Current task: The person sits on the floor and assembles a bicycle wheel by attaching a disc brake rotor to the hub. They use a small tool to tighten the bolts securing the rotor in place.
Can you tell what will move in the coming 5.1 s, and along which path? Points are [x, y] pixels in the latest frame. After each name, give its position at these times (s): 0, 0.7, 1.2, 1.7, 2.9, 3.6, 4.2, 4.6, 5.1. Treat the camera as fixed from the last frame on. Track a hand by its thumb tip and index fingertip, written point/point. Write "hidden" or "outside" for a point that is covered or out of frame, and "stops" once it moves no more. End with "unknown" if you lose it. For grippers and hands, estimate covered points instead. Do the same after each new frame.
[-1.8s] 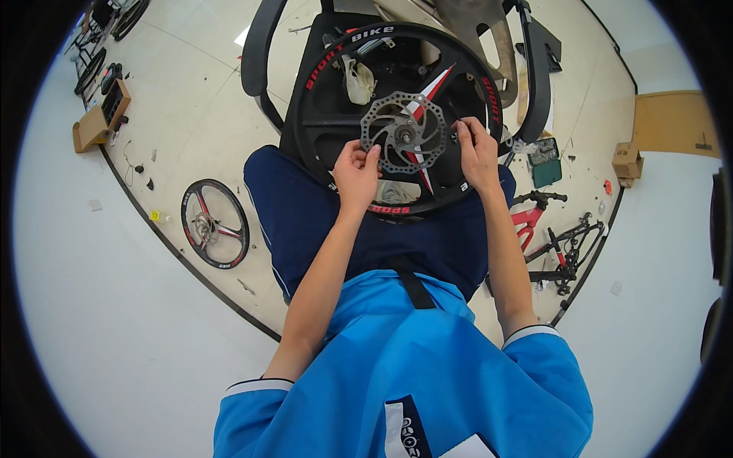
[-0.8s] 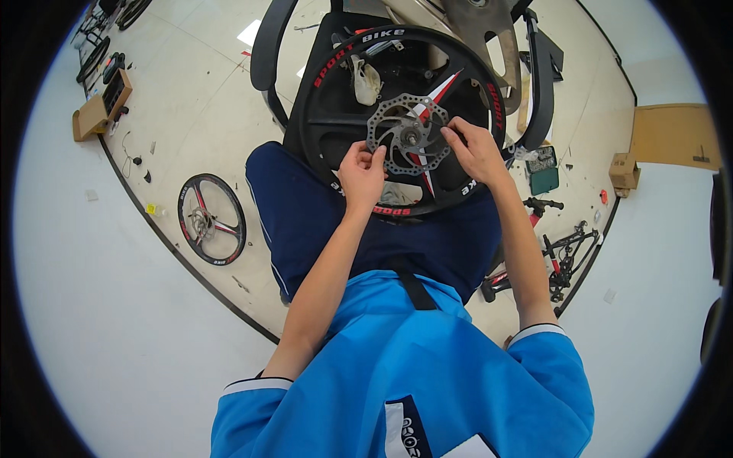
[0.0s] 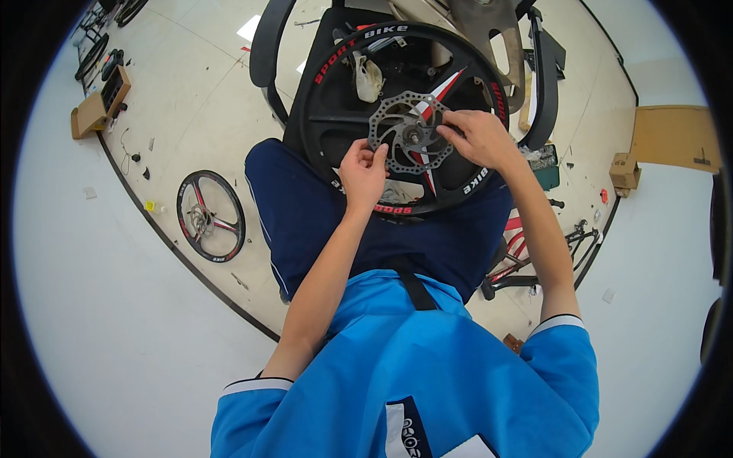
black L-shaped hex key: hidden hidden [453, 168] [458, 137] [446, 150] [446, 146] [471, 143] [456, 141] [438, 155]
left hand: [386, 145]/[379, 142] [386, 145]/[379, 143] [385, 146]/[379, 145] [381, 144]/[374, 142] [416, 148]/[417, 133] [416, 142]/[419, 132] stops
right hand: [441, 130]/[450, 127] [438, 139]/[447, 138] [438, 154]/[447, 165] [450, 140]/[458, 147] [423, 141]/[422, 143] [427, 138]/[426, 145] [452, 138]/[441, 137] [434, 141]/[434, 133] [424, 147]/[427, 135]

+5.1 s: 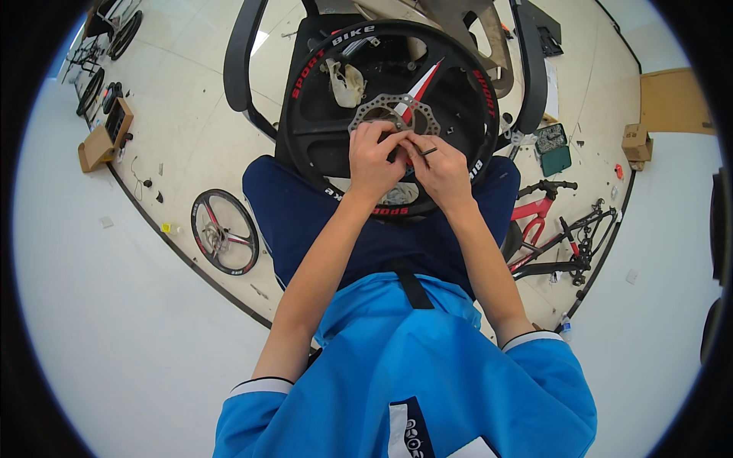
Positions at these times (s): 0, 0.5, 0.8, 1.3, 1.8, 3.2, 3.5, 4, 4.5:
black L-shaped hex key: [425, 152] [431, 147] [430, 146] [433, 149] [431, 158] [449, 176] [449, 178] [449, 181] [433, 150]
right hand: [409, 146]/[410, 134] [412, 142]/[414, 134] [414, 144]/[414, 135] [418, 141]/[418, 132] [417, 152]/[418, 144] [435, 170]/[436, 164] unknown

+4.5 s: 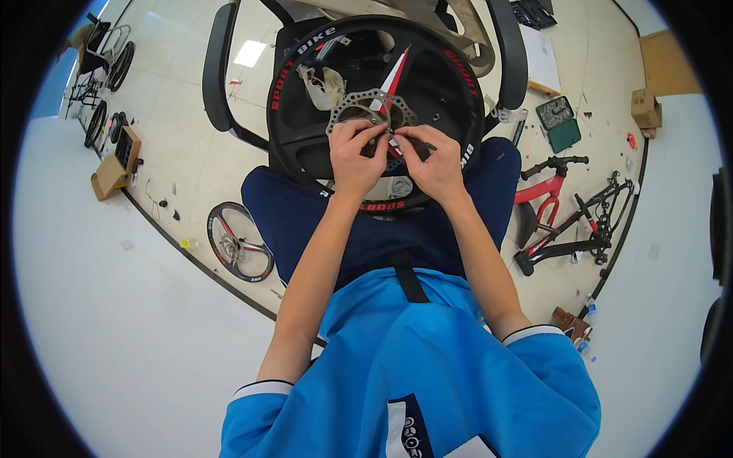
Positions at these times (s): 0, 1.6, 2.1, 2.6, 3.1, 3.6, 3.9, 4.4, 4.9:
black L-shaped hex key: [415, 141] [402, 145] [391, 145] [391, 138] [389, 139] [394, 141] [397, 136] [388, 138] [387, 127]
right hand: [400, 140]/[400, 132] [394, 144]/[388, 130] [389, 145]/[384, 132] [386, 146]/[374, 126] [392, 140]/[389, 123] [393, 138]/[391, 121] [392, 140]/[386, 128] [392, 141]/[385, 127] [384, 138]/[385, 126]

